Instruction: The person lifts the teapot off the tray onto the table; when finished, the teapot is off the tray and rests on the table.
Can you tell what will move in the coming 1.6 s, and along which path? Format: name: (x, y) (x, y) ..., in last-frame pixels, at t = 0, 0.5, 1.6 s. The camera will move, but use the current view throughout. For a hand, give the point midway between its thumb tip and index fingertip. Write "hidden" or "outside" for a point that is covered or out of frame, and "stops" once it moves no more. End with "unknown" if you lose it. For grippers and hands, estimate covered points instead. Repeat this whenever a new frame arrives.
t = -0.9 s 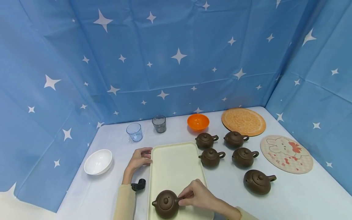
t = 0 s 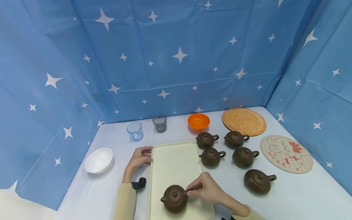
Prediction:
brown clay teapot: (175, 199) (202, 186) (219, 184)
right hand: (188, 194) (216, 182) (232, 182)

